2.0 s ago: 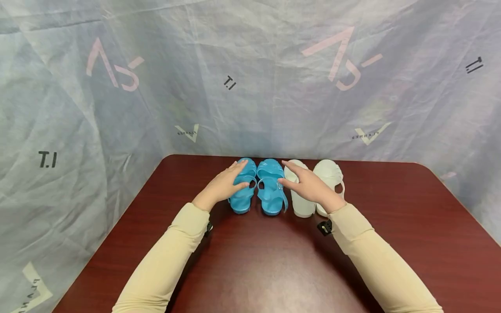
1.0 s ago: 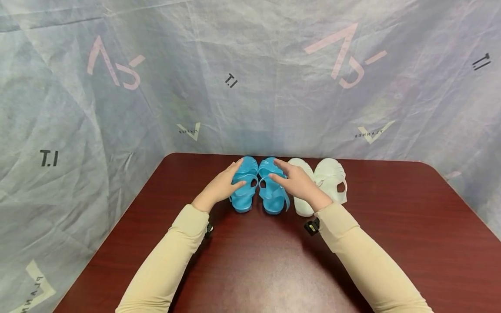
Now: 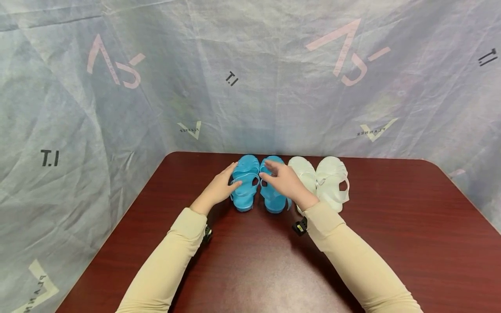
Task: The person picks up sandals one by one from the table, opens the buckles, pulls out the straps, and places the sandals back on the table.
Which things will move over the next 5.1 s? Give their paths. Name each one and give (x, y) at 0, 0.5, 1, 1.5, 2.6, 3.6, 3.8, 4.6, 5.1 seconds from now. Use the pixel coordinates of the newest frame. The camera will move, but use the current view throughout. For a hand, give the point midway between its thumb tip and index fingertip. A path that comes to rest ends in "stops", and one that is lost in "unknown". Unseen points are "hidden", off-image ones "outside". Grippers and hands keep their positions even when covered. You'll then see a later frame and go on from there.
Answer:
left hand: (240, 172) (236, 174) (235, 176) (234, 180) (230, 182) stops
right hand: (263, 166) (257, 170) (253, 173) (250, 175) (246, 178) (247, 179) (246, 179) (246, 185) (246, 187)

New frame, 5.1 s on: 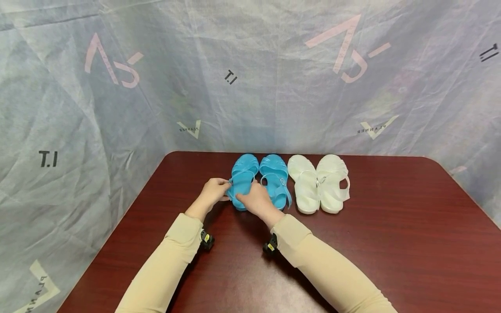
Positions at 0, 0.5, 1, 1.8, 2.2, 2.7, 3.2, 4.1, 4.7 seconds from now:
blue plastic sandal: (243, 183) (242, 183) (241, 186) (240, 188) (240, 190) (240, 192) (240, 193) (239, 197) (240, 197)
left hand: (232, 183) (231, 185) (230, 187) (229, 190) (228, 191) (229, 193) (228, 195) (227, 199) (227, 200)
right hand: (246, 186) (246, 188) (245, 191) (244, 195) (244, 196) (244, 198) (243, 201) (244, 205) (243, 206)

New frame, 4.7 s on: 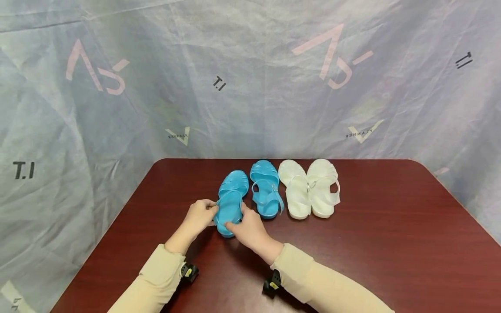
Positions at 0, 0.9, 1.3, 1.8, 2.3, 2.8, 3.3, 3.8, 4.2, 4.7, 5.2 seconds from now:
left hand: (218, 206) (219, 206) (220, 206) (219, 208) (218, 210) (218, 212) (217, 215) (218, 215) (217, 217) stops
right hand: (234, 213) (235, 212) (236, 212) (236, 213) (236, 215) (236, 218) (236, 222) (236, 222) (236, 224) (237, 224) (235, 213)

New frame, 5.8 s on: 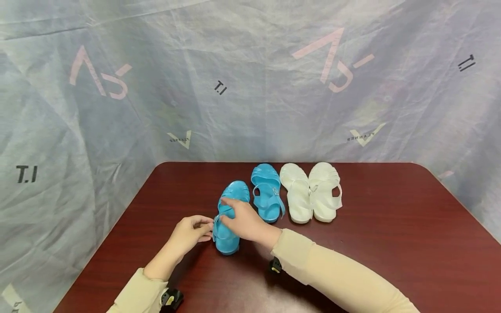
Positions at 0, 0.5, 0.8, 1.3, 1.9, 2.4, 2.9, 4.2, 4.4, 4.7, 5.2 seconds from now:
right hand: (220, 208) (219, 216) stops

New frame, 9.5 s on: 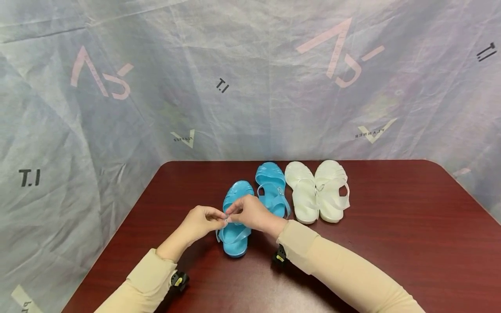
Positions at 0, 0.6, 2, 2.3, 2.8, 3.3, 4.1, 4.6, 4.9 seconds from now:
right hand: (227, 218) (230, 221) (230, 218) (231, 221) (232, 222) (234, 222) (237, 221) (239, 220) (241, 219)

